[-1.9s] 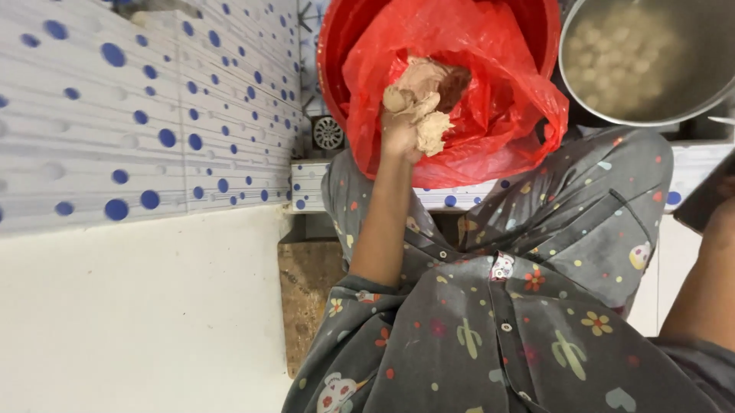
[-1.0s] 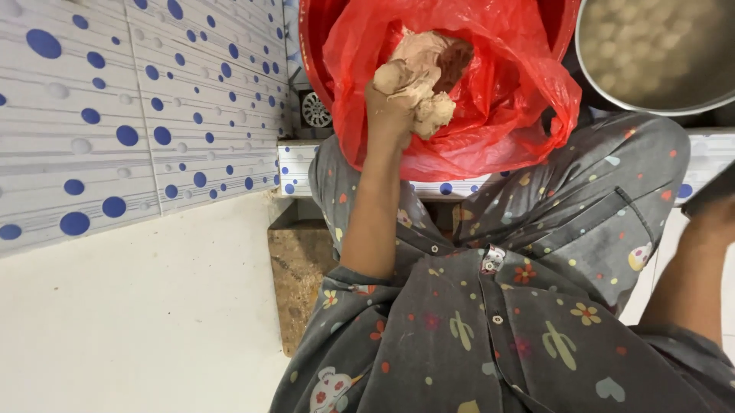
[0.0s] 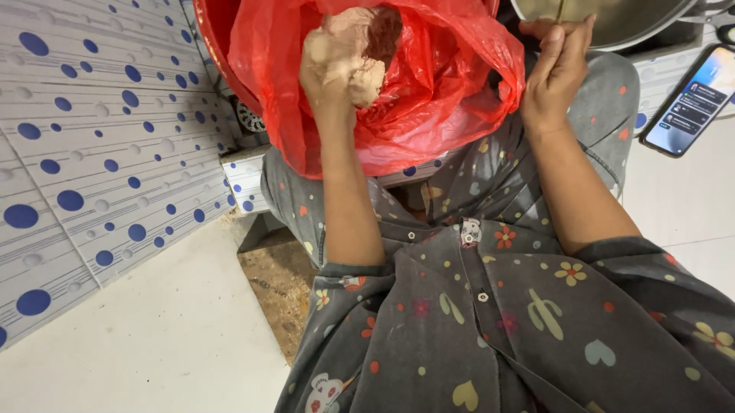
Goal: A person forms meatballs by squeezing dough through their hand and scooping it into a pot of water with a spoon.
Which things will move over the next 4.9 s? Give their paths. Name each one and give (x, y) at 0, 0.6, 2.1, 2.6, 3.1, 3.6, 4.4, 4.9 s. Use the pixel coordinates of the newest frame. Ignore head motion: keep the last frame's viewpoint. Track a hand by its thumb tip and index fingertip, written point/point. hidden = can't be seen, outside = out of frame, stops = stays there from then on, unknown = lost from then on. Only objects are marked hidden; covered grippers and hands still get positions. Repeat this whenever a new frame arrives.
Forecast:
gold metal spoon: (560, 9) outside outside outside outside (360, 14) (404, 57) outside
handful of meatball dough: (356, 69) (341, 53) (356, 41) (368, 43) (359, 42) (361, 52) (364, 52) (353, 52)
beige meatball: hidden hidden hidden (348, 27) (348, 33) (347, 40) (372, 50) outside
left hand: (342, 49)/(326, 26) (361, 26)/(334, 20) (369, 22)/(357, 5) (386, 27)/(371, 18) (360, 27)/(351, 6) (384, 31)/(365, 26) (386, 45)/(381, 34) (366, 55)/(366, 56)
right hand: (560, 32)/(534, 29) (547, 30)/(533, 35) (551, 17)/(542, 35) (547, 22)/(539, 36) (505, 21)/(500, 27) (440, 41)/(403, 30) (450, 67)/(440, 63) outside

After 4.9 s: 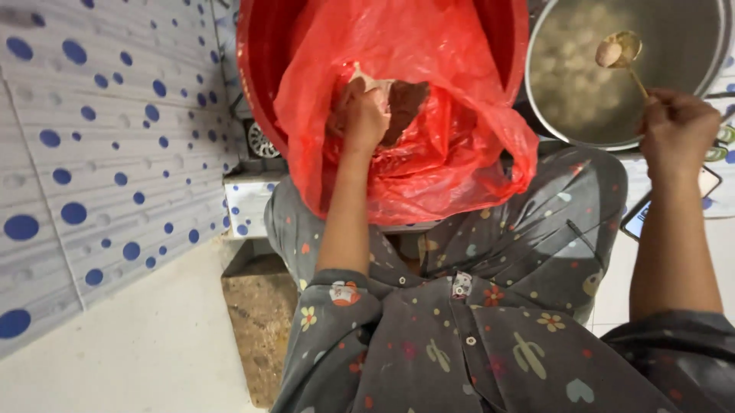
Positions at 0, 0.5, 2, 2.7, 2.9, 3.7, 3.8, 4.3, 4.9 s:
gold metal spoon: (633, 72) (635, 39) (624, 92) (634, 92) (636, 92) (642, 88) (640, 87) (643, 86) (652, 85)
handful of meatball dough: (370, 101) (366, 97) (362, 135) (363, 212) (351, 234) (369, 190) (370, 183) (393, 205) (388, 208)
left hand: (381, 105)/(381, 106) (382, 117)/(382, 104) (356, 128)/(349, 108) (350, 171)/(355, 203) (313, 188)/(349, 210) (341, 156)/(350, 172) (377, 166)/(367, 142) (416, 185)/(398, 171) (422, 202)/(406, 176)
right hand: (650, 99)/(641, 92) (646, 78)/(636, 62) (627, 132)/(628, 115) (633, 131)/(636, 110) (635, 134)/(637, 110) (639, 129)/(638, 112) (637, 128)/(637, 111) (639, 126)/(641, 108) (648, 123)/(647, 102)

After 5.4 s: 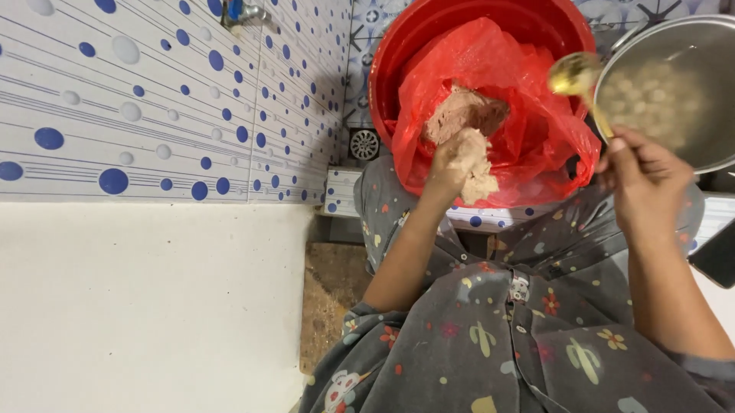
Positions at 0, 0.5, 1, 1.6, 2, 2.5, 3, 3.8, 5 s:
gold metal spoon: (589, 101) (513, 136) (497, 136) (544, 132) (709, 123) (720, 116) (517, 157) (517, 158) (696, 112)
handful of meatball dough: (473, 166) (476, 162) (478, 165) (462, 126) (463, 126) (468, 128) (474, 131) (456, 116) (466, 129)
beige meatball: hidden (469, 148) (463, 139) (518, 114) (692, 109) (686, 129) hidden hidden hidden
left hand: (476, 154)/(462, 148) (506, 161)/(494, 139) (499, 150)/(492, 142) (477, 129)/(470, 132) (480, 115)/(477, 103) (474, 123)/(475, 115) (480, 98)/(472, 95) (467, 101)/(457, 92) (484, 116)/(471, 108)
right hand: (614, 137)/(610, 128) (561, 176)/(548, 158) (551, 175)/(527, 157) (579, 156)/(573, 151) (720, 143)/(717, 136) (730, 144)/(722, 130) (545, 175)/(537, 168) (551, 177)/(543, 169) (698, 147)/(692, 135)

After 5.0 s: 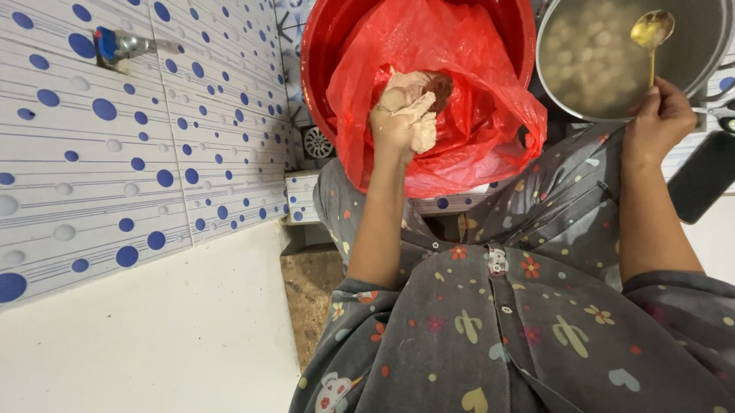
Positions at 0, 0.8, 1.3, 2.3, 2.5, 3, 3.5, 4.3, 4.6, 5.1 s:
gold metal spoon: (652, 50) (650, 50) (649, 51) (652, 47) (650, 46) (653, 45) (506, 61) (443, 113) (459, 121) (650, 61)
handful of meatball dough: (413, 117) (411, 116) (417, 112) (421, 117) (425, 118) (434, 128) (425, 123) (424, 129) (417, 114) (414, 114)
beige meatball: hidden hidden hidden hidden hidden (417, 108) (416, 114) (422, 108) (433, 113) (628, 46)
left hand: (429, 99)/(415, 94) (423, 107)/(417, 86) (436, 101)/(424, 83) (432, 98)/(431, 91) (447, 115)/(436, 90) (448, 114)/(441, 99) (452, 126)/(439, 100) (444, 117)/(438, 108) (422, 121)/(430, 115) (429, 110)/(420, 115)
right hand: (658, 89)/(651, 76) (657, 87)/(649, 71) (656, 86)/(648, 73) (655, 88)/(647, 71) (655, 86)/(646, 69) (656, 84)/(648, 69) (553, 95)/(542, 108) (483, 141)/(471, 128) (496, 134)/(489, 134) (666, 81)/(655, 79)

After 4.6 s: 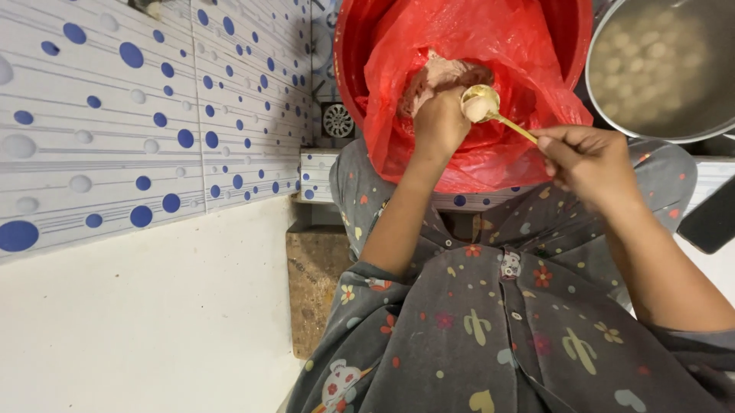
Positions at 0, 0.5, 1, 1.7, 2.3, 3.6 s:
gold metal spoon: (502, 119) (703, 82) (713, 91) (519, 152) (503, 140) (602, 122)
handful of meatball dough: (452, 106) (449, 105) (452, 106) (461, 134) (457, 97) (448, 102)
beige meatball: (475, 108) (683, 62) (683, 87) hidden hidden hidden
left hand: (456, 113)/(465, 108) (465, 104)/(455, 107) (464, 108)/(451, 120) (482, 103)/(469, 94) (487, 95)/(483, 87) (447, 69)/(460, 71)
right hand: (541, 138)/(532, 137) (716, 105)/(704, 102) (712, 111)/(711, 120) (553, 175)/(544, 165) (539, 154)/(529, 150) (629, 161)/(622, 152)

